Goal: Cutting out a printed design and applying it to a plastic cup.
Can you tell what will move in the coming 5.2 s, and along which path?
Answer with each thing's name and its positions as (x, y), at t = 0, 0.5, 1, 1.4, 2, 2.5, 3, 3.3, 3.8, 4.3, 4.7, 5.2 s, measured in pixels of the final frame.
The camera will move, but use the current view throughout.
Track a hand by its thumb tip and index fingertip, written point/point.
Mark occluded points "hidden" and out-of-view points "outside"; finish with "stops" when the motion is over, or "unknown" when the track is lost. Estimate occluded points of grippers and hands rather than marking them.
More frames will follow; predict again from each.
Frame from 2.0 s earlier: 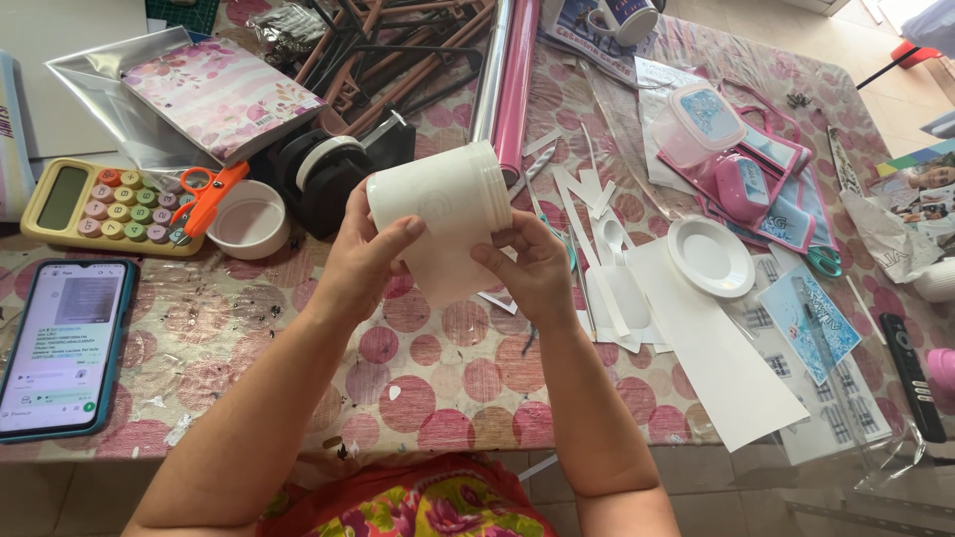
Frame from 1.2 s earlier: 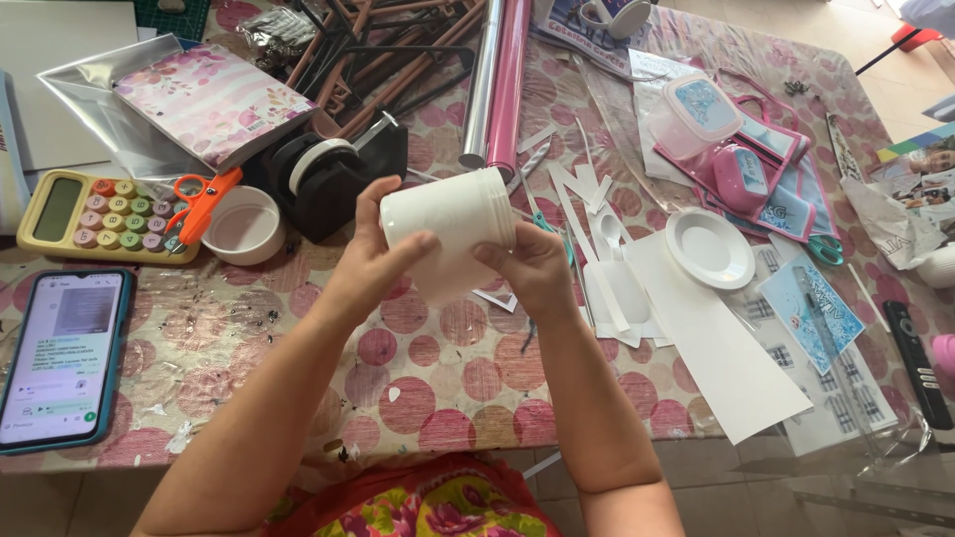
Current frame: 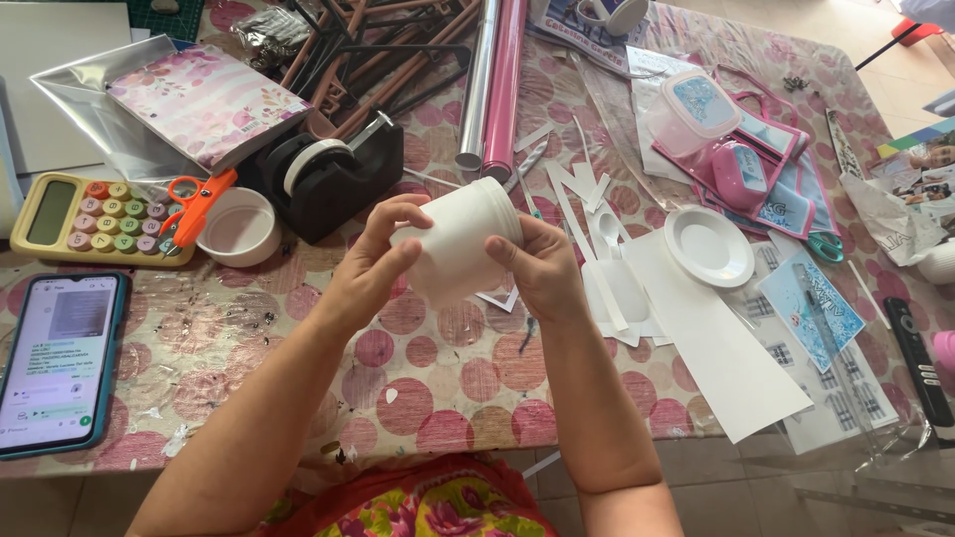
white plastic cup with paper wrap: (458, 234) (448, 235) (438, 220) (444, 227) (433, 211) (435, 212) (442, 217) (465, 232) (460, 258) (447, 251) (468, 287) (474, 284)
left hand: (418, 247)/(431, 225) (421, 258)/(415, 225) (421, 239)/(391, 195) (425, 242)/(398, 199) (400, 212)/(386, 197) (390, 211)/(419, 200) (394, 220)/(433, 219) (422, 224)/(463, 229) (466, 283)/(463, 240) (442, 267)/(447, 225) (467, 311)/(470, 248) (477, 313)/(475, 253)
right hand: (486, 239)/(486, 237) (482, 238)/(483, 247) (465, 256)/(474, 247) (471, 253)/(478, 237) (458, 230)/(467, 233) (450, 241)/(458, 248) (449, 250)/(498, 213) (467, 256)/(509, 188) (458, 277)/(499, 188) (479, 249)/(510, 182) (503, 242)/(490, 259) (508, 232)/(499, 262)

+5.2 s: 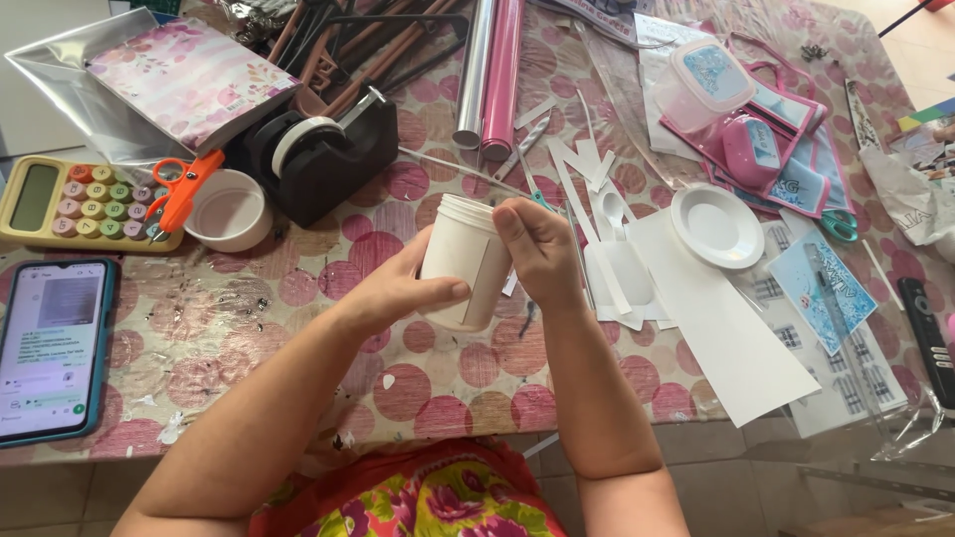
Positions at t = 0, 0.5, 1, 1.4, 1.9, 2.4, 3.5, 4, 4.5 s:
white plastic cup with paper wrap: (466, 263) (465, 260) (436, 225) (439, 222) (437, 222) (434, 221) (425, 213) (436, 212) (427, 208)
left hand: (468, 292)/(468, 231) (470, 293)/(458, 221) (445, 238)/(435, 199) (446, 240)/(436, 197) (449, 245)/(439, 197) (452, 251)/(429, 183) (472, 262)/(418, 173) (458, 264)/(404, 168) (450, 257)/(414, 173)
right hand: (500, 208)/(492, 239) (485, 230)/(482, 238) (433, 303)/(455, 179) (438, 286)/(438, 218) (437, 282)/(437, 220) (432, 278)/(434, 226) (446, 238)/(482, 157) (446, 225)/(468, 168) (440, 238)/(464, 159)

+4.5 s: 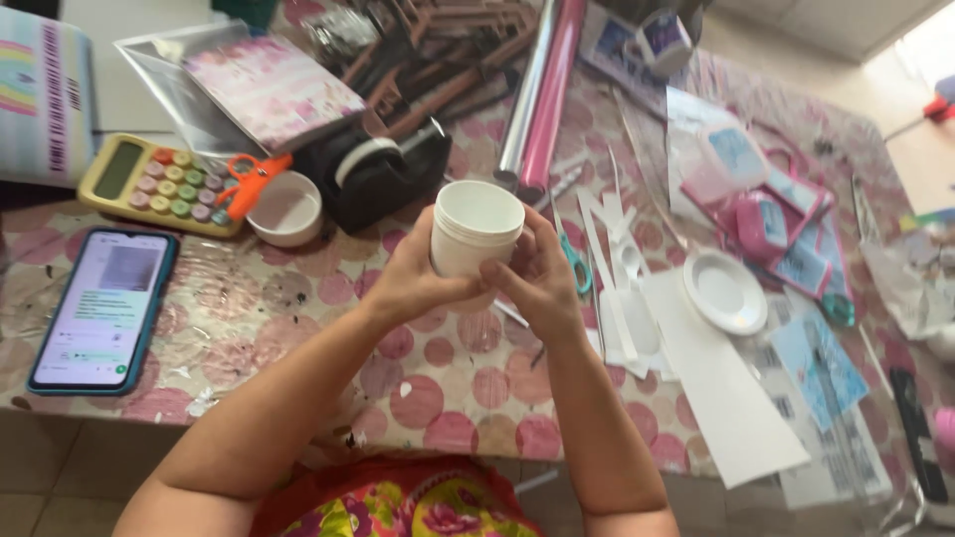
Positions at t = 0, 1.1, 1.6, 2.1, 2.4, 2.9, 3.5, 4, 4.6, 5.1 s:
white plastic cup with paper wrap: (476, 239) (417, 110) (414, 136) (429, 158) (430, 162) (430, 164) (427, 179) (355, 145) (409, 102) (409, 116)
left hand: (490, 286)/(468, 206) (450, 110)/(431, 122) (455, 148)/(419, 129) (479, 179)/(432, 129) (478, 187)/(428, 133) (473, 193)/(417, 136) (455, 209)/(442, 154) (372, 150)/(358, 128) (421, 80)/(414, 91) (433, 120)/(420, 105)
right hand: (484, 267)/(514, 201) (457, 125)/(451, 119) (492, 102)/(490, 62) (471, 145)/(493, 107) (469, 144)/(491, 111) (446, 153)/(488, 115) (494, 154)/(535, 116) (409, 133)/(409, 132) (436, 117)/(432, 119) (485, 129)/(465, 110)

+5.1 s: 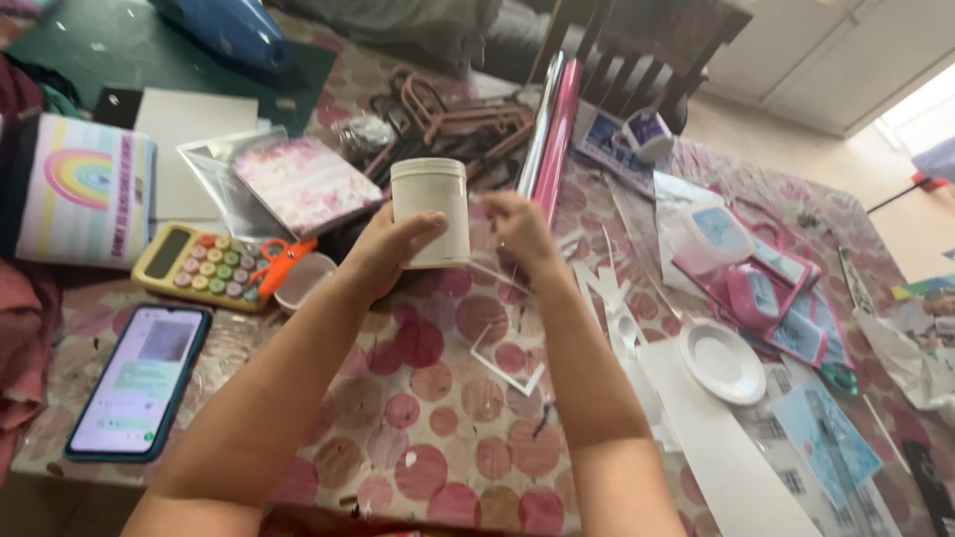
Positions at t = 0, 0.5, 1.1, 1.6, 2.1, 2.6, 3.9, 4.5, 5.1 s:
white plastic cup with paper wrap: (431, 213) (452, 250) (451, 250) (451, 252) (440, 257) (388, 238) (423, 202) (434, 221) (434, 221)
left hand: (451, 218)/(440, 203) (476, 270)/(450, 234) (484, 283)/(456, 236) (485, 286)/(456, 236) (457, 279)/(452, 240) (405, 254)/(388, 223) (460, 207)/(445, 201) (456, 231)/(428, 203) (455, 249)/(415, 181)
right hand: (494, 217)/(477, 201) (478, 269)/(478, 264) (469, 264)/(477, 266) (460, 265)/(483, 266) (488, 259)/(512, 254) (431, 220)/(428, 214) (492, 191)/(493, 178) (455, 262)/(515, 205) (496, 262)/(484, 257)

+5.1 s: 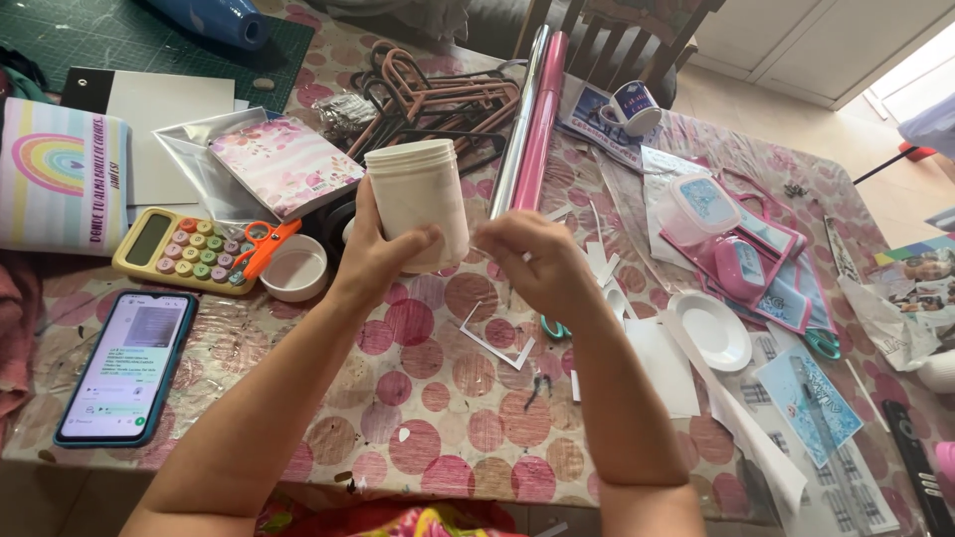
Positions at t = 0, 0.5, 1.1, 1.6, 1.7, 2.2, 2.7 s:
white plastic cup with paper wrap: (418, 206) (419, 202) (420, 197) (420, 200) (419, 199) (427, 221) (427, 303)
left hand: (440, 233)/(396, 165) (455, 240)/(392, 156) (460, 241)/(393, 153) (461, 249)/(384, 161) (458, 250)/(379, 162) (438, 252)/(402, 181) (429, 352)/(412, 256)
right hand: (481, 245)/(469, 241) (452, 261)/(458, 260) (453, 257)/(461, 256) (445, 264)/(469, 260) (447, 262)/(473, 259) (476, 251)/(508, 258) (494, 246)/(496, 230)

